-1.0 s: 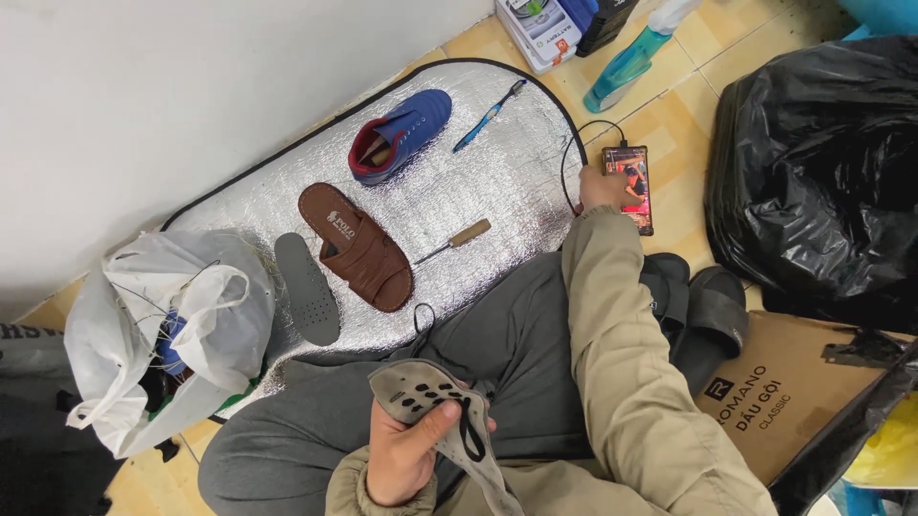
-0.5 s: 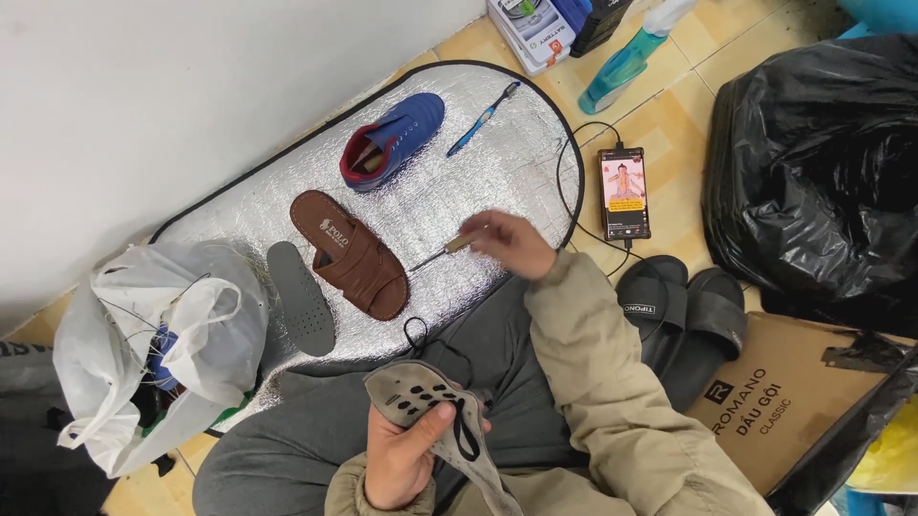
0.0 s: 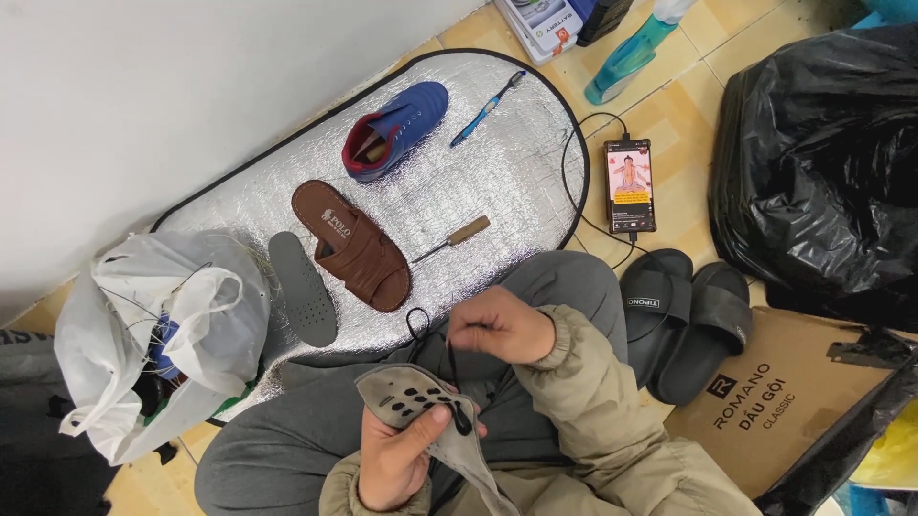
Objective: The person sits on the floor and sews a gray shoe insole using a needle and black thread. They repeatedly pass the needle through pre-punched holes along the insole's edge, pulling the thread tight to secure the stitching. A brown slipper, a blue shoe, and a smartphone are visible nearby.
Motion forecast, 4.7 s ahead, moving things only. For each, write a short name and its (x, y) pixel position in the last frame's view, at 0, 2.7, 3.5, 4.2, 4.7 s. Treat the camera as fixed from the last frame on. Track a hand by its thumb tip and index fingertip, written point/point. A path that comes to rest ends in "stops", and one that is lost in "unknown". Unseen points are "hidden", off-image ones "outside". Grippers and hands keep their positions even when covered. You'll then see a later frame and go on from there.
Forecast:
gray insole with black stitches: (433, 426) outside (426, 499) (391, 253) (389, 244)
black thread with needle: (452, 365) (491, 398) (599, 494) (417, 195) (411, 205)
left hand: (442, 415)/(443, 392) outside (427, 492)/(418, 466) (397, 260)/(383, 226) (397, 259)/(381, 231)
right hand: (460, 340)/(461, 346) outside (723, 407)/(685, 389) (426, 188)/(408, 195) (411, 204)/(398, 204)

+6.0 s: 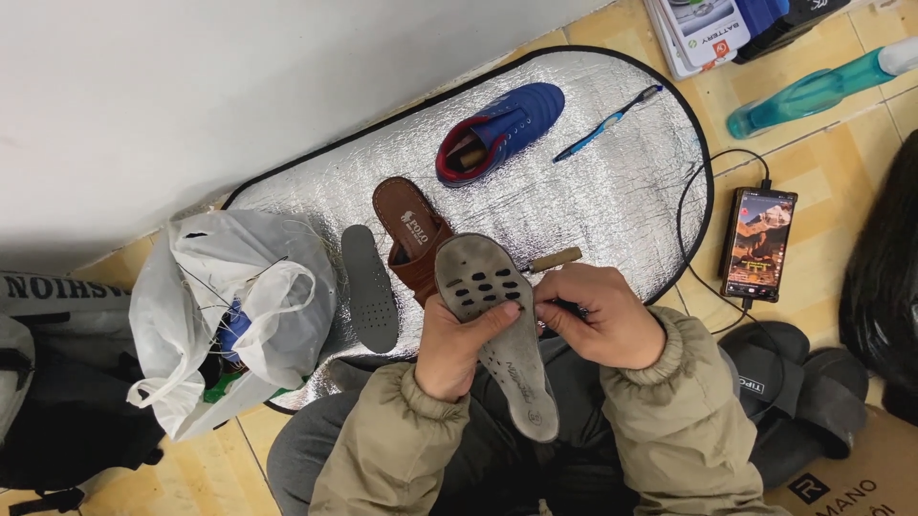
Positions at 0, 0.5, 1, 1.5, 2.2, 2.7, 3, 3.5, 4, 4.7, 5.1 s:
gray insole with black stitches: (499, 330) (489, 312) (506, 328) (454, 311) (474, 326) (459, 323) (457, 322) (456, 319) (473, 314) (478, 318) (485, 324)
black thread with needle: (542, 318) (525, 292) (524, 270) (502, 405) (516, 373) (502, 341) (515, 344) (508, 334) (520, 369) (514, 369) (496, 262)
left hand: (518, 310)/(505, 289) (493, 289)/(490, 278) (510, 303)/(498, 273) (472, 307)/(473, 285) (481, 320)/(491, 310) (476, 326)/(471, 303) (480, 329)/(474, 307) (481, 320)/(468, 297) (487, 316)/(489, 300) (485, 315)/(494, 301) (489, 327)/(496, 319)
right hand: (541, 303)/(534, 311) (538, 289)/(515, 266) (513, 291)/(515, 299) (482, 325)/(476, 330) (511, 339)/(495, 341) (502, 315)/(484, 314) (504, 323)/(499, 320) (490, 306)/(493, 306) (482, 360)/(486, 339) (511, 361)/(503, 344) (507, 330)/(494, 328)

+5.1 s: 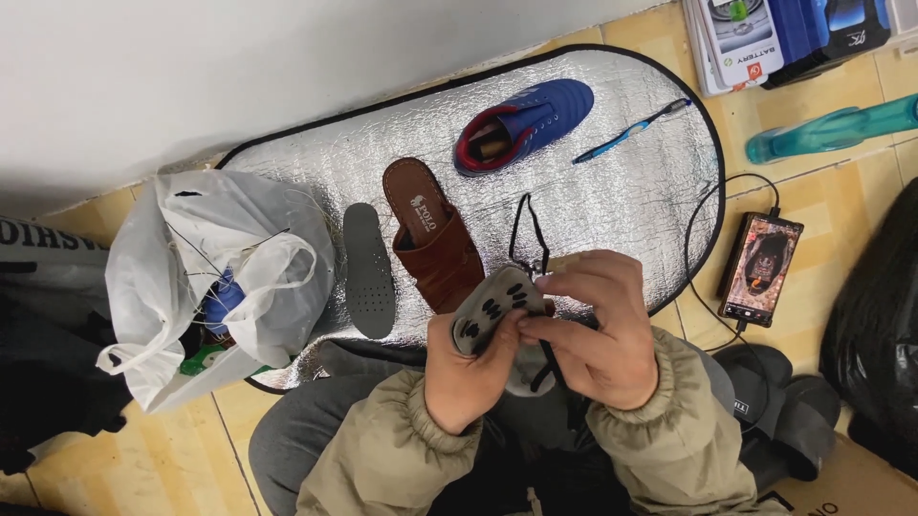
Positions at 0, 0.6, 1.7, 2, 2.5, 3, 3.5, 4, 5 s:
gray insole with black stitches: (511, 321) (508, 318) (519, 333) (517, 335) (513, 328) (513, 344) (511, 341) (503, 334) (456, 287)
black thread with needle: (532, 258) (519, 239) (526, 276) (534, 269) (549, 281) (540, 281) (532, 269) (526, 292) (549, 375)
left hand: (514, 324)/(522, 316) (512, 311)/(525, 298) (521, 333)/(529, 325) (521, 328)/(532, 320) (517, 316)/(520, 327) (514, 337)/(527, 333) (510, 329)/(518, 319) (507, 332)/(517, 309) (452, 270)/(447, 278)
right hand: (537, 330)/(524, 326) (538, 383)/(543, 363) (552, 349)/(536, 342) (543, 347)/(532, 332) (546, 385)/(546, 382) (543, 354)/(526, 345) (534, 337)/(550, 338) (504, 395)/(528, 346) outside/(690, 499)

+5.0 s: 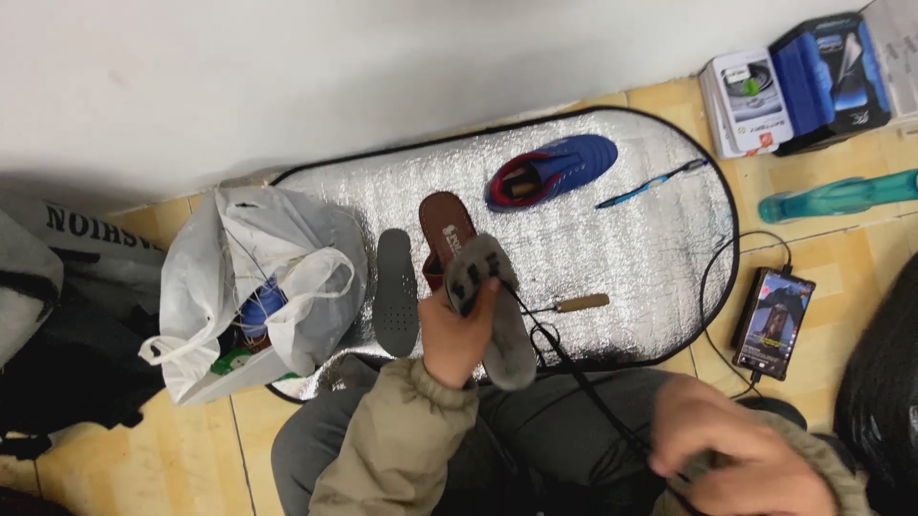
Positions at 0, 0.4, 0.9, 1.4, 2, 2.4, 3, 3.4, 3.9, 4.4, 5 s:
gray insole with black stitches: (493, 304) (431, 268) (440, 263) (460, 265) (520, 294) (526, 299) (539, 305) (543, 315) (541, 341) (544, 352) (544, 357)
black thread with needle: (585, 384) (593, 238) (564, 227) (549, 231) (542, 240) (548, 245) (538, 243) (542, 242) (547, 251) (579, 355) (577, 364)
left hand: (493, 287)/(485, 295) (436, 263)/(430, 261) (448, 263)/(441, 244) (458, 275)/(467, 266) (514, 304)/(518, 301) (525, 313)/(523, 283) (534, 311)/(548, 287) (556, 308)/(545, 302) (549, 330)/(546, 335) (554, 340)/(553, 340) (553, 344)/(548, 351)
right hand: outside/(717, 510) (697, 222)/(708, 224) (538, 347)/(524, 345) (566, 319)/(560, 331) (560, 311)/(540, 312) (551, 308)/(550, 323) (550, 303)/(556, 323) (561, 312)/(571, 343) (584, 318)/(552, 321) (582, 313)/(557, 314) (563, 291)/(561, 303)

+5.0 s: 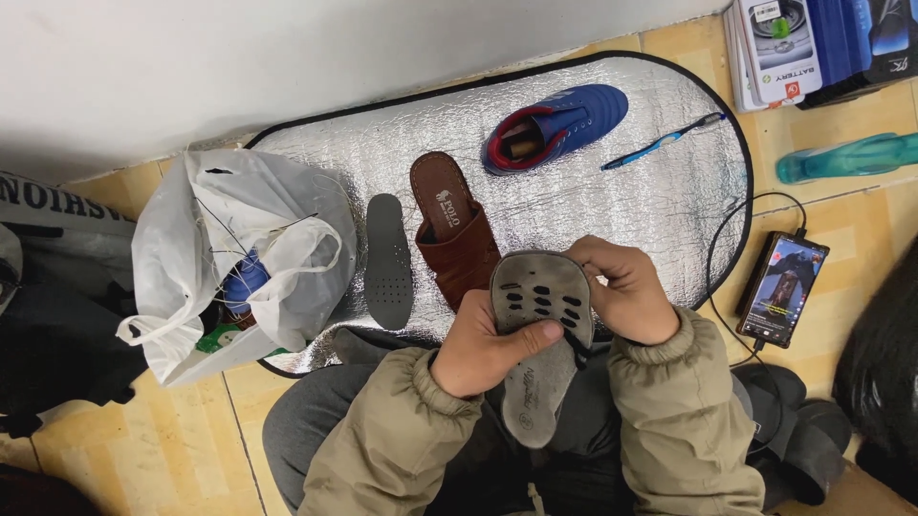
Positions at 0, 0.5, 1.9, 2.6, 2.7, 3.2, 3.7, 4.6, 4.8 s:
black thread with needle: (578, 348) (579, 357) (576, 352) (574, 346) (578, 347) (586, 342) (543, 255) (551, 363) (527, 245)
left hand: (552, 331)/(547, 337) (554, 337)/(547, 346) (551, 333)/(544, 342) (548, 329)/(543, 329) (550, 330)/(547, 325) (551, 332)/(543, 338) (553, 335)/(537, 353) (553, 335)/(550, 333) (553, 340)/(539, 352)
right hand: (564, 270)/(561, 283) (564, 269)/(553, 270) (562, 299)/(554, 312) (573, 326)/(552, 300) (584, 313)/(566, 312) (584, 295)/(549, 297) (561, 276)/(553, 284) (564, 304)/(549, 314) (565, 252)/(551, 261)

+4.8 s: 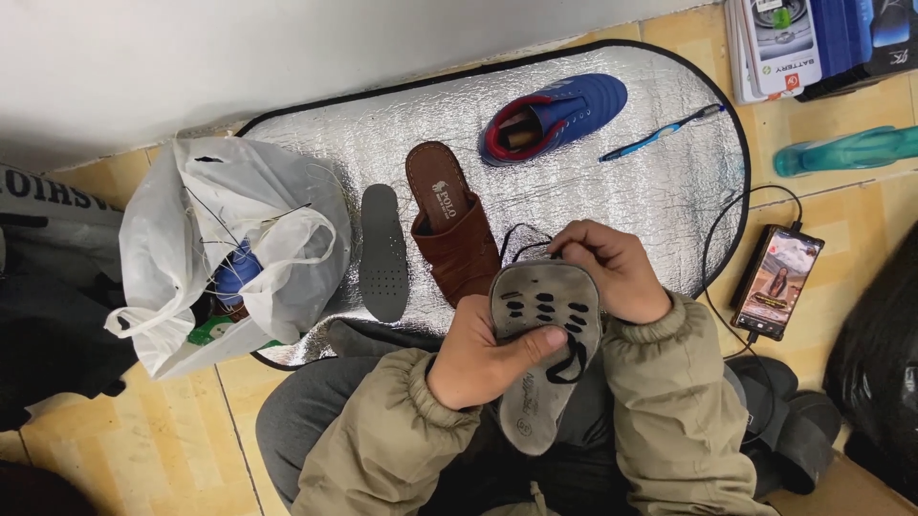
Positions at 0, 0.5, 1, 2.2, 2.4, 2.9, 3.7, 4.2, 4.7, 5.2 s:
gray insole with black stitches: (542, 351) (540, 343) (471, 341) (503, 291) (518, 296) (525, 302) (520, 306) (514, 291) (520, 297) (499, 280)
black thread with needle: (528, 236) (540, 223) (542, 258) (516, 198) (518, 194) (525, 193) (524, 193) (522, 191) (544, 189) (624, 204)
left hand: (556, 336)/(542, 348) (552, 328)/(551, 325) (483, 336)/(489, 317) (508, 288)/(501, 264) (526, 280)/(517, 266) (541, 298)/(520, 268) (525, 289)/(518, 266) (509, 277)/(508, 262) (512, 283)/(519, 278) (491, 275)/(501, 283)
right hand: (567, 244)/(552, 253) (558, 263)/(558, 280) (577, 210)/(573, 217) (554, 272)/(554, 267) (543, 290)/(547, 291) (541, 295)/(541, 292) (546, 292)/(549, 298) (570, 285)/(566, 238) (534, 289)/(531, 286) (595, 313)/(570, 311)

